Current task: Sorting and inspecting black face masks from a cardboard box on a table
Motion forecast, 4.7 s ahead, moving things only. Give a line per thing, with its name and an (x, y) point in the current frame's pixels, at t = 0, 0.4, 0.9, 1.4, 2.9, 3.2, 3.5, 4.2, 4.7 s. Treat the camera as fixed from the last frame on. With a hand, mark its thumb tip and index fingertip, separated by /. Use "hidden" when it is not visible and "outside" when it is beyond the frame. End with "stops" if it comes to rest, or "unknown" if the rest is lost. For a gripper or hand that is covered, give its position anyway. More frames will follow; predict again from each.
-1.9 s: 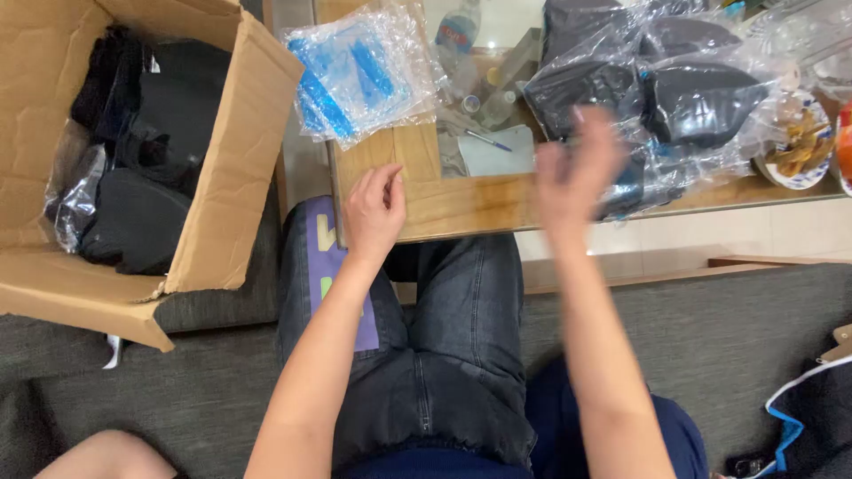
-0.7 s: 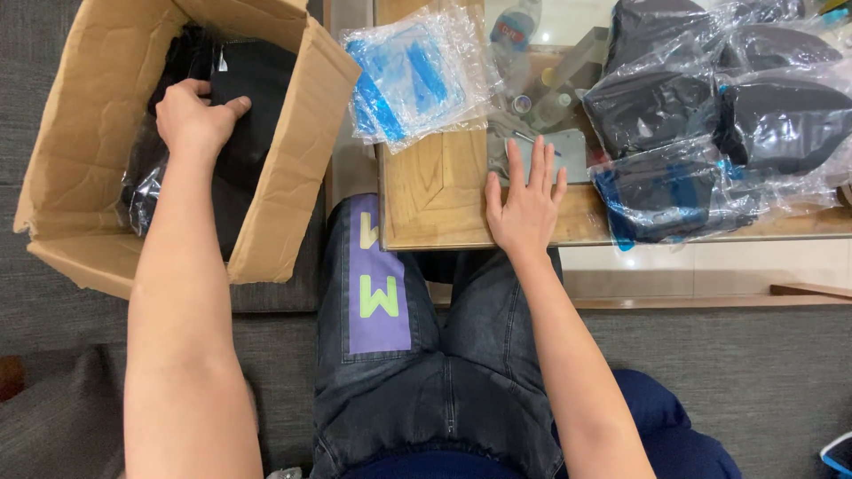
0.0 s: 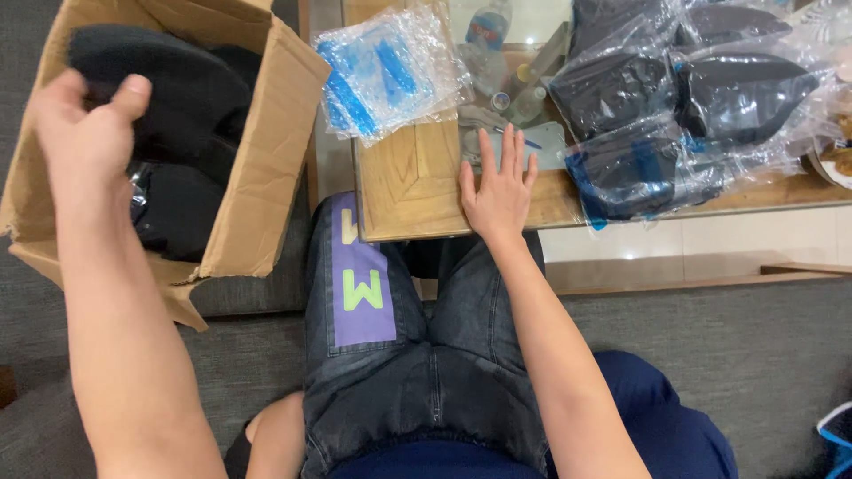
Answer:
stack of black face masks: (166, 87) (419, 190) (458, 204) (460, 203) (426, 208) (425, 216) (410, 210) (410, 212) (427, 225)
black face mask: hidden hidden hidden hidden (447, 203) (457, 211) (505, 184) stops
left hand: (146, 80)/(125, 77) (415, 200)/(400, 177) (450, 220)/(461, 194) (454, 214)/(459, 192) (443, 225)/(429, 204) (447, 234)/(430, 211) (425, 227)/(415, 212) (424, 229)/(418, 215) (444, 240)/(428, 215)
right hand: (466, 165)/(482, 132) (476, 198)/(483, 146) (481, 220)/(477, 187) (484, 218)/(482, 189) (465, 236)/(465, 232) (482, 223)/(488, 221) (524, 202)/(530, 207) (497, 208)/(509, 183) (471, 215)/(481, 183)

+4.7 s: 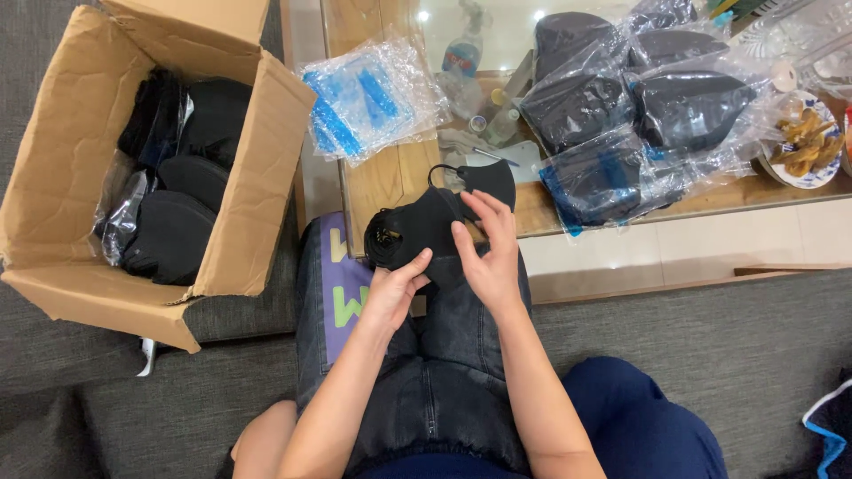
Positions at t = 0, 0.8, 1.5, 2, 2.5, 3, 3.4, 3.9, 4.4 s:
stack of black face masks: (413, 237) (404, 237) (394, 223) (394, 224) (402, 231) (414, 239) (420, 250) (414, 248) (401, 237)
black face mask: hidden (417, 228) (483, 192) stops
left hand: (430, 251)/(413, 228) (427, 248)/(415, 230) (410, 237)/(401, 226) (410, 236)/(400, 224) (414, 242)/(405, 229) (431, 263)/(417, 239) (445, 269)/(430, 242) (440, 269)/(423, 245) (423, 249)/(404, 231)
right hand: (454, 224)/(461, 193) (444, 250)/(442, 243) (505, 214)/(510, 211) (486, 216)/(496, 200) (490, 216)/(501, 196) (445, 257)/(462, 217) (459, 232)/(459, 202) (454, 245)/(461, 232) (463, 235)/(466, 231)

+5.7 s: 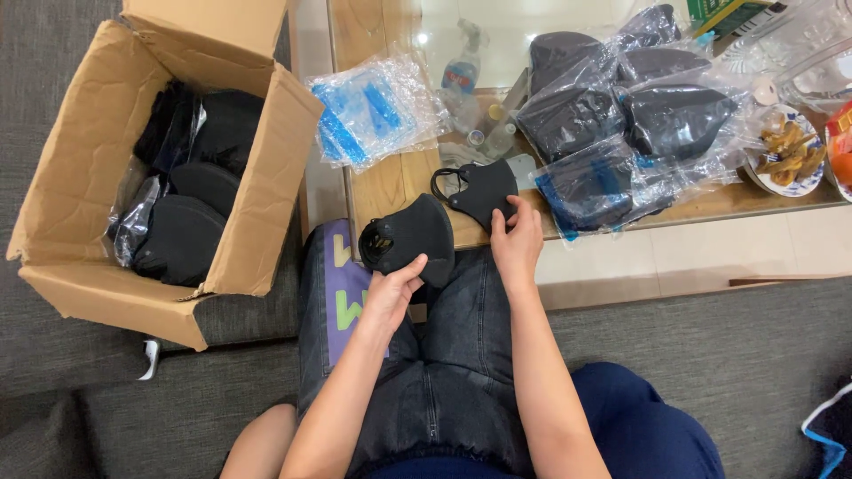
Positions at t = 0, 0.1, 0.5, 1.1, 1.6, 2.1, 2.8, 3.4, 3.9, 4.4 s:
stack of black face masks: (410, 239) (412, 238) (427, 250) (415, 256) (407, 257) (400, 248) (414, 248) (424, 250) (425, 261) (405, 249)
black face mask: hidden hidden hidden (429, 248) (458, 224) (486, 195) (484, 193) (492, 196) stops
left hand: (426, 257)/(406, 240) (427, 255)/(407, 238) (446, 266)/(417, 244) (443, 267)/(416, 248) (427, 262)/(408, 248) (420, 257)/(396, 248) (430, 255)/(414, 244) (440, 271)/(416, 245) (447, 283)/(416, 253) (435, 265)/(412, 244)
right hand: (499, 212)/(509, 201) (502, 212)/(511, 201) (476, 229)/(474, 211) (450, 266)/(455, 257) (476, 240)/(476, 240) (502, 217)/(512, 206) (496, 216)/(509, 197) (458, 255)/(473, 219) (461, 239)/(460, 224) (444, 266)/(448, 257)

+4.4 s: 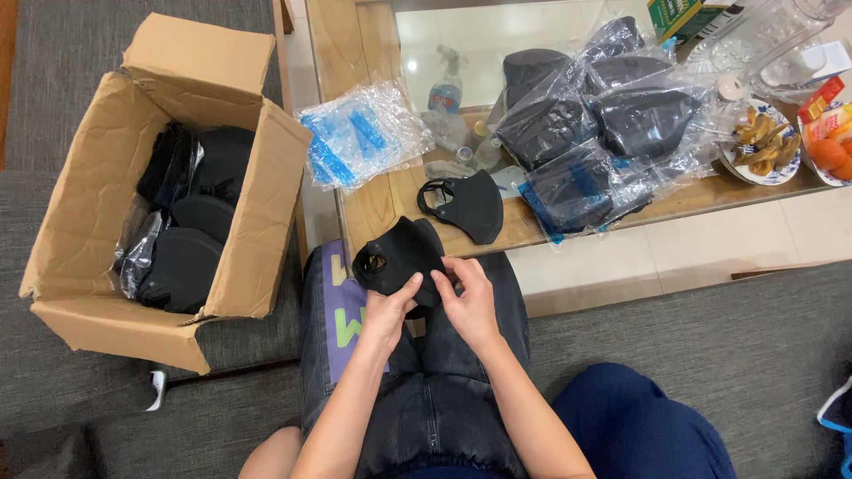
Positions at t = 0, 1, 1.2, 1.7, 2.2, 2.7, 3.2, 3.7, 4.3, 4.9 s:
stack of black face masks: (397, 261) (393, 260) (394, 262) (402, 262) (412, 269) (396, 268) (389, 268) (390, 260) (400, 261) (411, 264)
black face mask: (409, 253) (466, 200) (467, 199) (467, 199) (467, 199) (467, 199) (467, 199) hidden hidden hidden
black face mask: hidden hidden hidden hidden hidden (406, 256) (419, 247) (468, 204) (467, 203) (476, 203)
left hand: (426, 274)/(403, 256) (410, 271)/(389, 256) (412, 271)/(392, 256) (415, 273)/(402, 256) (434, 278)/(410, 259) (423, 269)/(397, 257) (409, 271)/(395, 258) (405, 269)/(387, 256) (416, 272)/(401, 258) (422, 286)/(417, 266)
right hand: (434, 274)/(437, 264) (482, 224)/(499, 197) (450, 230)/(451, 206) (458, 227)/(457, 202) (443, 238)/(441, 217) (431, 269)/(433, 259) (453, 249)/(453, 244) (492, 220)/(498, 208) (486, 218)/(497, 204) (439, 272)/(448, 236)

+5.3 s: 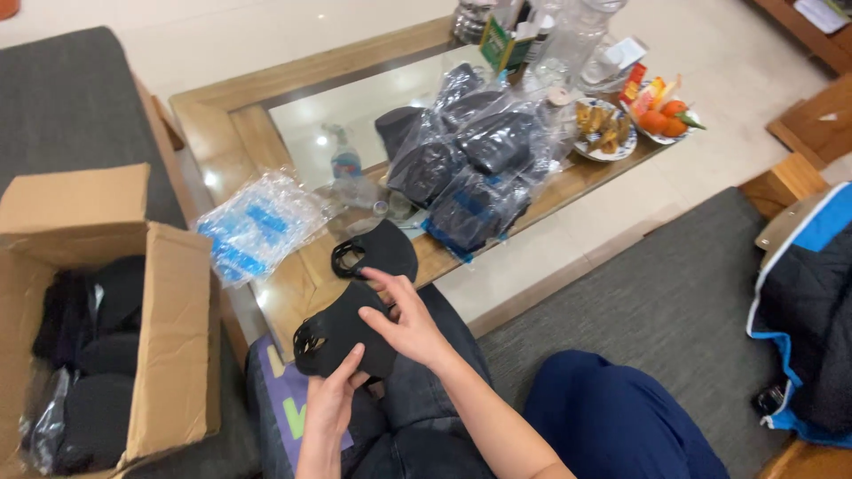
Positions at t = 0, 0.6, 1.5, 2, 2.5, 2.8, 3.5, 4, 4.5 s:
stack of black face masks: (346, 333) (341, 342) (320, 333) (328, 332) (332, 336) (335, 333) (351, 339) (356, 342) (324, 340)
black face mask: hidden (350, 335) (378, 248) stops
left hand: (360, 349)/(345, 327) (363, 347)/(344, 329) (337, 345)/(316, 329) (347, 345)/(325, 330) (350, 347)/(333, 331) (352, 346)/(337, 329) (370, 355)/(353, 335) (374, 358)/(360, 339) (351, 346)/(335, 331)
right hand: (364, 309)/(363, 272) (351, 309)/(360, 305) (402, 258)/(403, 247) (403, 261)/(410, 238) (396, 267)/(394, 253) (366, 316)/(365, 286) (373, 314)/(364, 288) (375, 309)/(371, 311) (361, 341)/(356, 323)

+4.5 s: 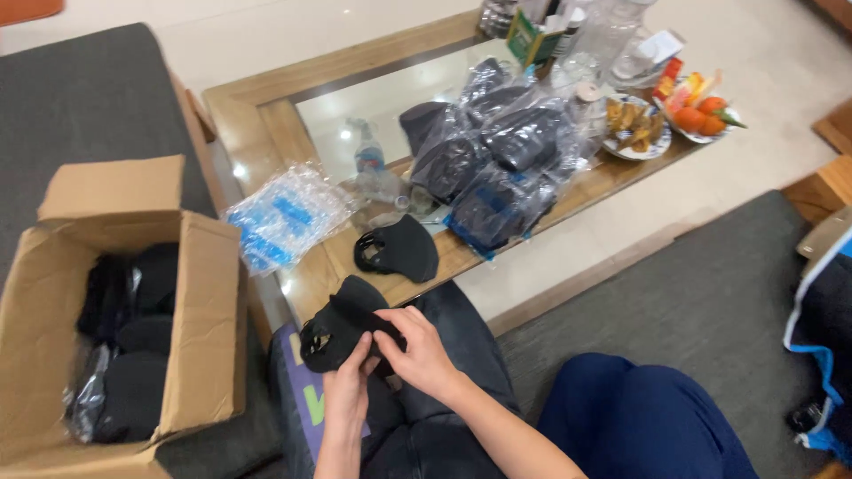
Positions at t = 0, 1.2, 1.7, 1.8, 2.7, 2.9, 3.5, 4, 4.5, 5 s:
stack of black face masks: (343, 330) (348, 325) (354, 325) (355, 325) (371, 335) (365, 336) (348, 331) (340, 327) (347, 325) (350, 326)
black face mask: (354, 317) (398, 247) (391, 248) (392, 249) (392, 249) (392, 249) (392, 249) hidden hidden hidden
black face mask: hidden hidden hidden hidden hidden (372, 326) (357, 317) (399, 248) (394, 247) (402, 246)
left hand: (369, 337)/(354, 322) (366, 338)/(350, 324) (370, 337)/(363, 323) (369, 337)/(359, 322) (393, 340)/(373, 328) (389, 339)/(368, 329) (369, 335)/(353, 326) (358, 331)/(344, 324) (365, 330)/(351, 323) (370, 338)/(351, 322)
right hand: (379, 333)/(374, 315) (420, 255)/(429, 239) (417, 253)/(419, 242) (405, 266)/(401, 256) (391, 305)/(392, 302) (388, 308)/(390, 305) (386, 304)/(382, 299) (420, 260)/(426, 251) (415, 263)/(420, 243) (399, 284)/(396, 271)

